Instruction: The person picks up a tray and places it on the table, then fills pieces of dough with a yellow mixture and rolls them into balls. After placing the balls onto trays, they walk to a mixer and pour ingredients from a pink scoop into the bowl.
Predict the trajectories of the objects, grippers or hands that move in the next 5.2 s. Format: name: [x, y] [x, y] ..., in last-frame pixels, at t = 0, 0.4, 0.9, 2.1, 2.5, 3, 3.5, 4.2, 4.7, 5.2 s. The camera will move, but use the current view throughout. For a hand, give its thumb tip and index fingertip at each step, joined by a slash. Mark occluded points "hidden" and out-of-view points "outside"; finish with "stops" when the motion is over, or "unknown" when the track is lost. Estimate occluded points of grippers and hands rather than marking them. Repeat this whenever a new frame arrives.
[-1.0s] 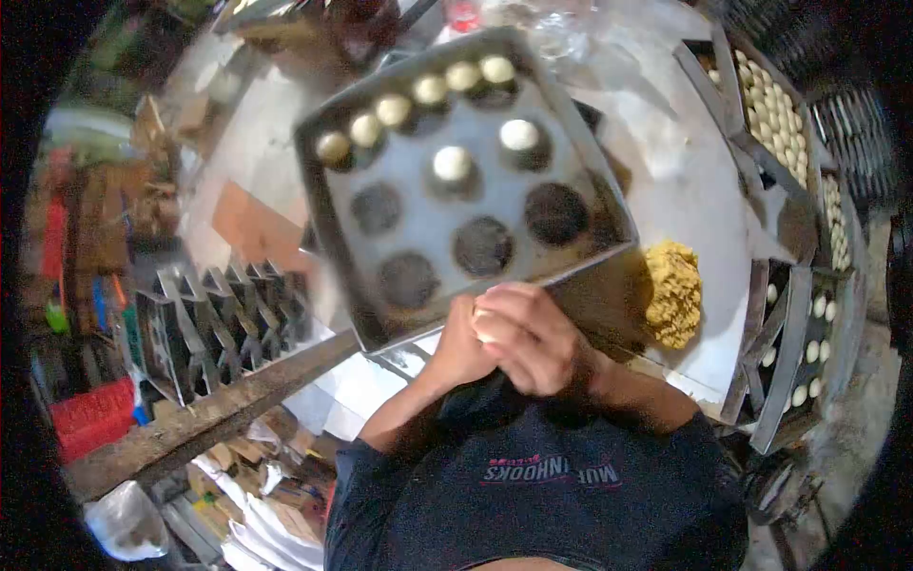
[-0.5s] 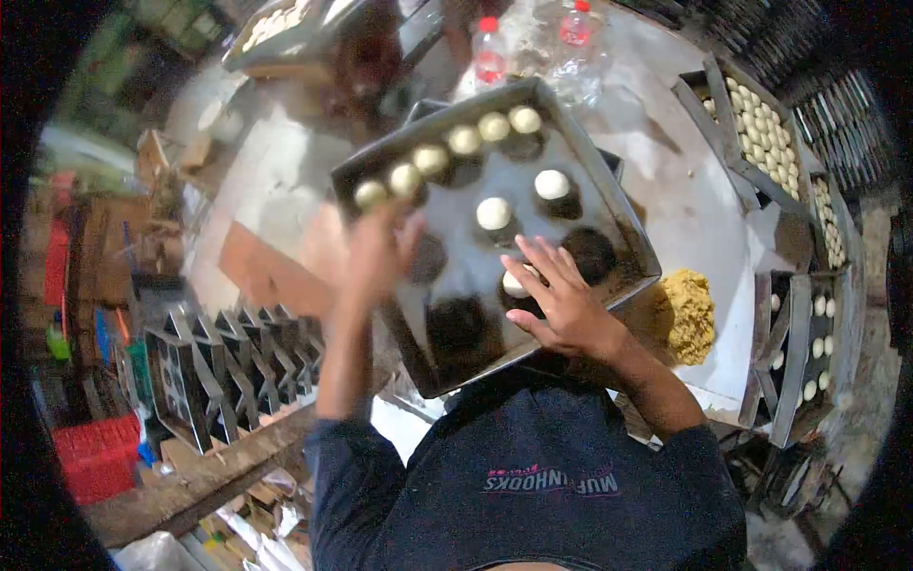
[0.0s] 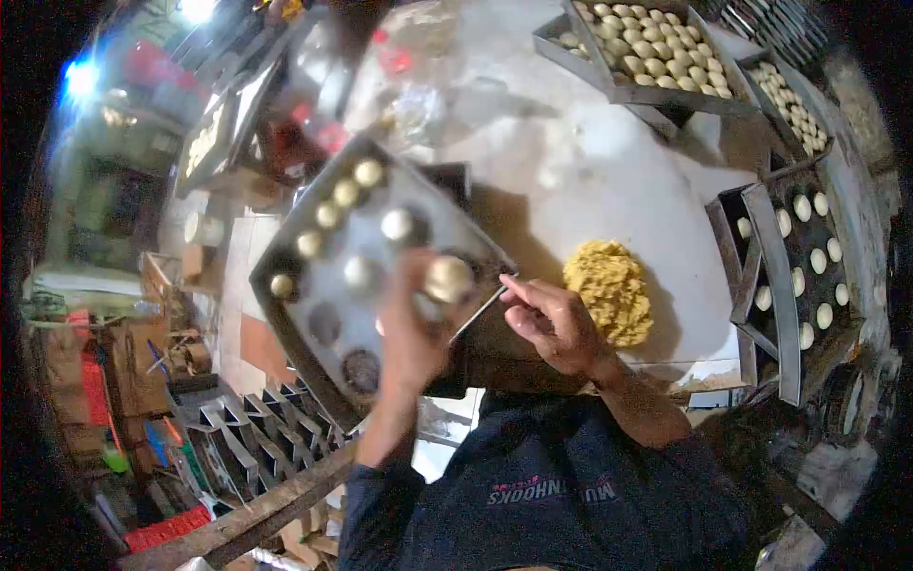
pale dough ball: [447, 278] [636, 301] [504, 480] [605, 275] [541, 379] [444, 531] [558, 474] [454, 368] [441, 270] [443, 270]
pale dough ball: [310, 244] [310, 244] [310, 244] [310, 244] [310, 244] [310, 244] [310, 244] [310, 244] [390, 258] [516, 280]
left hand: [454, 294]/[432, 256] [645, 324]/[621, 277] [506, 482]/[517, 457] [607, 271]/[600, 249] [568, 402]/[519, 368] [471, 532]/[444, 526] [564, 512]/[561, 472] [489, 357]/[479, 359] [308, 243]/[301, 252] [525, 315]/[460, 234]
right hand: [514, 308]/[508, 282] [658, 338]/[670, 275] [521, 456]/[516, 439] [635, 287]/[633, 249] [560, 403]/[568, 380] [459, 552]/[451, 538] [581, 497]/[583, 478] [454, 395]/[439, 374] [423, 297]/[422, 255] [517, 301]/[508, 251]

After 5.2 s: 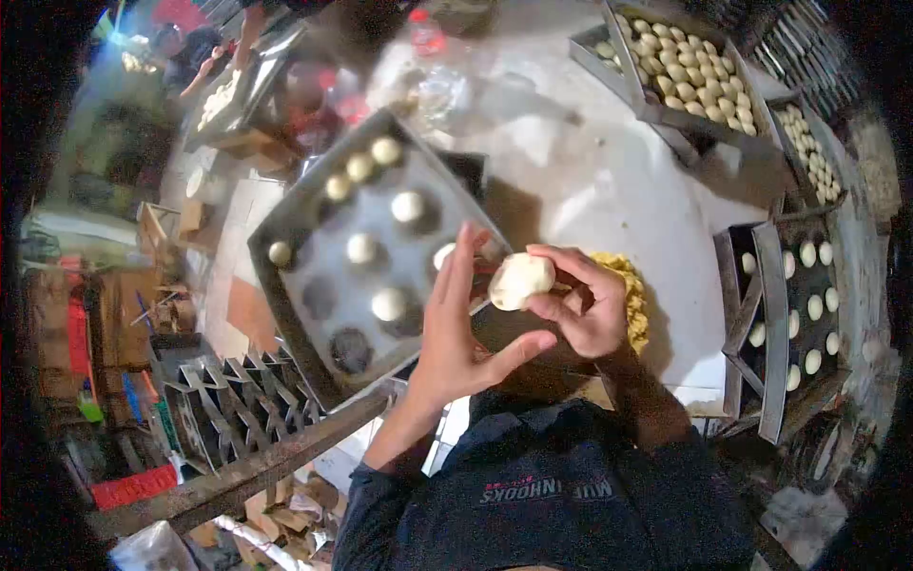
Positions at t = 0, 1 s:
pale dough ball: [522, 280] [517, 426]
left hand: [534, 317]/[481, 226] [505, 469]/[524, 450]
right hand: [529, 302]/[526, 250] [569, 380]/[573, 371]

